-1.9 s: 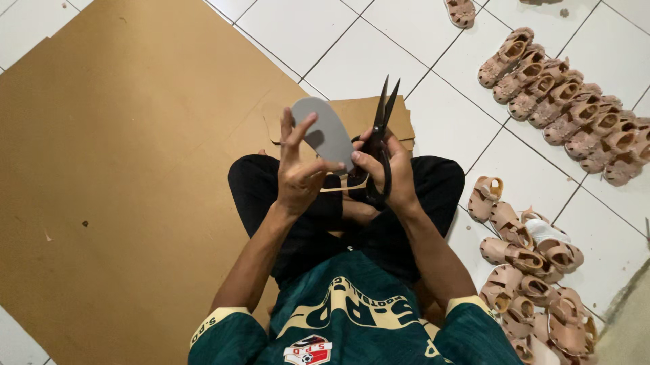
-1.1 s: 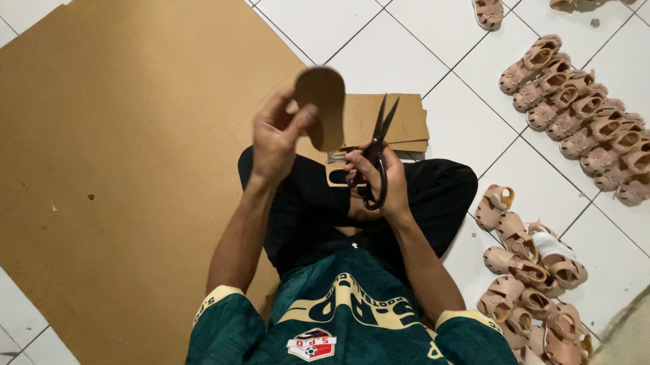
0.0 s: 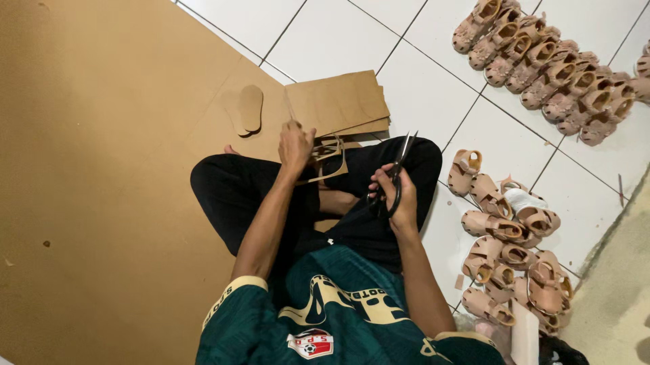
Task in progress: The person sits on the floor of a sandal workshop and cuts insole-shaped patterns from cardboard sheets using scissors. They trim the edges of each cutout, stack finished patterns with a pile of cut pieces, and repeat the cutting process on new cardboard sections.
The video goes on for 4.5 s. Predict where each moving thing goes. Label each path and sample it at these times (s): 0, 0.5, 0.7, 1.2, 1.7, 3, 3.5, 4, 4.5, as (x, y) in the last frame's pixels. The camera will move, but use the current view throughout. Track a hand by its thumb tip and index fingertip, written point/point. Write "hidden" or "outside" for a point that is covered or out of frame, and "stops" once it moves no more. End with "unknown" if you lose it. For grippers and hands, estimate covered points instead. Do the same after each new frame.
black scissors: (395, 174) (370, 179) (359, 184) (337, 173) (333, 164) (347, 165) (340, 167) (348, 163) (349, 158)
cardboard sheet with traced insole outlines: (336, 102) (341, 102) (334, 108) (323, 75) (339, 73) (353, 95) (346, 98) (352, 102) (353, 104)
left hand: (323, 118)/(302, 116) (327, 108)/(296, 94) (319, 104)/(315, 91) (284, 103)/(278, 84) (291, 116)/(284, 94) (305, 122)/(294, 95) (300, 113)/(292, 91) (307, 123)/(301, 102) (312, 120)/(303, 95)
right hand: (379, 170)/(380, 169) (360, 178)/(358, 172) (351, 179)/(341, 186) (326, 176)/(321, 165) (324, 173)/(320, 149) (337, 173)/(334, 170) (331, 174)/(326, 166) (331, 166)/(326, 152) (334, 162)/(329, 157)

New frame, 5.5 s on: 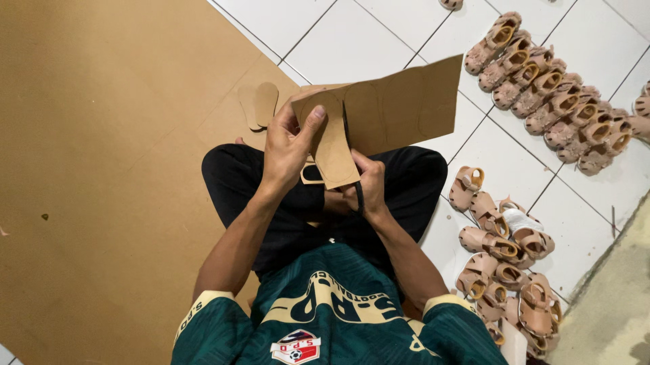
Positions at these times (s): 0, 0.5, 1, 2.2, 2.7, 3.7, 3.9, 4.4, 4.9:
black scissors: (353, 157) (354, 155) (351, 155) (352, 149) (349, 151) (352, 159) (354, 151) (335, 141) (336, 133)
cardboard sheet with traced insole outlines: (372, 114) (374, 124) (372, 130) (364, 136) (356, 145) (323, 146) (321, 132) (293, 115) (287, 124)
left hand: (322, 110)/(324, 98) (328, 121)/(329, 105) (326, 121)/(326, 106) (330, 125)/(331, 119) (329, 126)/(329, 119) (324, 132)/(321, 121) (302, 96)/(316, 82) (308, 101)/(290, 72) (314, 114)/(293, 83)
right hand: (337, 164)/(336, 155) (339, 162)/(336, 149) (343, 159)/(337, 154) (341, 154)/(338, 150) (339, 158)/(339, 158) (343, 168)/(342, 164) (344, 156)/(342, 158) (323, 148)/(321, 134) (323, 144)/(327, 139)

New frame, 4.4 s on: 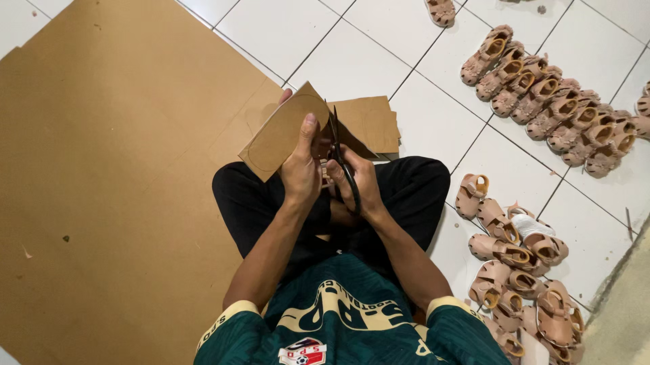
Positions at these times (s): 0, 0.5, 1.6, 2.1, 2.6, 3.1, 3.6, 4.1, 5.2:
cardboard sheet with traced insole outlines: (297, 132) (291, 141) (288, 136) (288, 130) (288, 111) (289, 119) (291, 120) (292, 116) (292, 105)
left hand: (311, 118)/(292, 92) (316, 130)/(296, 102) (320, 131)/(309, 101) (322, 132)/(316, 100) (310, 117)/(312, 118) (313, 124)/(316, 125) (317, 127)/(323, 130) (318, 128)/(323, 128) (309, 116)/(303, 109)
right hand: (327, 162)/(325, 149) (326, 158)/(330, 154) (335, 161)/(332, 156) (337, 165)/(337, 155) (333, 160)/(328, 146) (328, 157)/(329, 147) (333, 154)/(331, 148) (334, 157)/(332, 155) (332, 159)/(334, 154)

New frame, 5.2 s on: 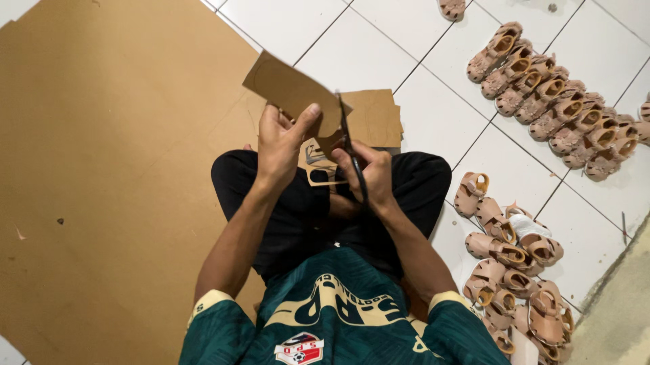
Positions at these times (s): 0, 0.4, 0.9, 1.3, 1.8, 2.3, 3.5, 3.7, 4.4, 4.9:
cardboard sheet with traced insole outlines: (296, 94) (295, 97) (296, 99) (296, 97) (300, 94) (306, 97) (310, 109) (310, 109) (317, 126) (322, 131)
left hand: (313, 106)/(307, 98) (316, 110)/(306, 105) (319, 115)/(312, 107) (317, 116)/(311, 105) (318, 114)/(310, 98) (315, 108)/(309, 81) (316, 114)/(311, 85) (316, 116)/(313, 88) (318, 118)/(314, 92) (322, 121)/(318, 96)
right hand: (334, 151)/(336, 146) (333, 151)/(330, 140) (336, 150)/(332, 144) (335, 152)/(333, 143) (335, 156)/(335, 149) (335, 158)/(334, 152) (333, 156)/(329, 146) (335, 158)/(333, 149) (329, 155)/(329, 131) (337, 155)/(331, 146)

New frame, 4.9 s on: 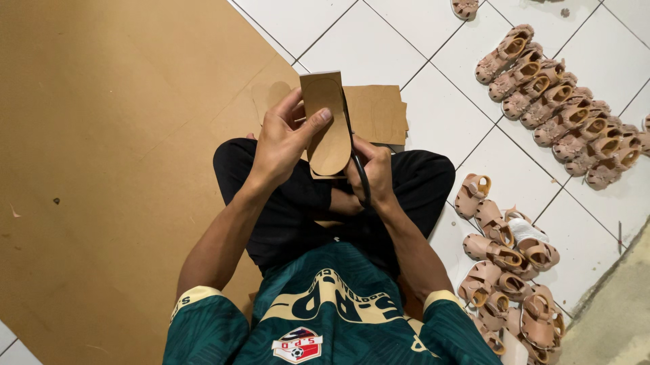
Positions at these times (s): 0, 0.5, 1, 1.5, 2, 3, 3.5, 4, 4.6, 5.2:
black scissors: (354, 152) (353, 151) (359, 151) (355, 150) (356, 145) (354, 147) (355, 153) (349, 134) stops
cardboard sheet with traced insole outlines: (327, 124) (327, 124) (336, 140) (330, 142) (333, 150) (322, 147) (312, 143) (305, 110) (303, 119) (304, 117)
left hand: (329, 113)/(325, 88) (324, 100)/(324, 82) (335, 119)/(336, 102) (331, 118)/(333, 94) (340, 130)/(337, 97) (335, 129)/(324, 109) (323, 131)/(323, 111) (325, 105)/(314, 81) (323, 113)/(313, 87) (324, 117)/(317, 89)
right hand: (341, 149)/(335, 139) (345, 152)/(337, 146) (347, 148)/(340, 135) (344, 150)/(340, 143) (344, 149)/(341, 135) (343, 154)/(341, 144) (345, 161)/(339, 150) (335, 134)/(333, 128) (334, 139)/(334, 132) (339, 138)/(338, 139)

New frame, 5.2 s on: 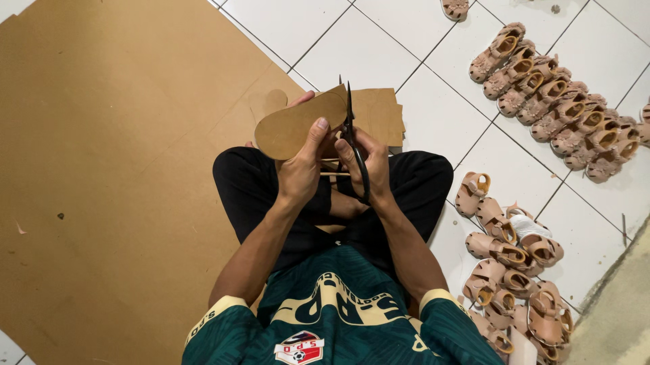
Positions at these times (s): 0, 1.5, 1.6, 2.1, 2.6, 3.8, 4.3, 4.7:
black scissors: (348, 136) (355, 147) (356, 147) (340, 145) (338, 135) (340, 137) (341, 143) (342, 144)
cardboard sheet with traced insole outlines: (301, 124) (300, 115) (300, 111) (289, 98) (293, 109) (291, 111) (289, 107) (289, 103)
left hand: (320, 122)/(312, 95) (320, 119)/(322, 93) (318, 118)/(320, 93) (310, 107)/(312, 112) (317, 116)/(320, 121) (320, 119)/(321, 122) stops
right hand: (337, 142)/(336, 144) (341, 150)/(339, 146) (342, 151)/(340, 148) (332, 148)/(329, 126) (326, 139)/(327, 140) (328, 145)/(328, 142) (329, 151)/(331, 150) (330, 155)/(329, 142)

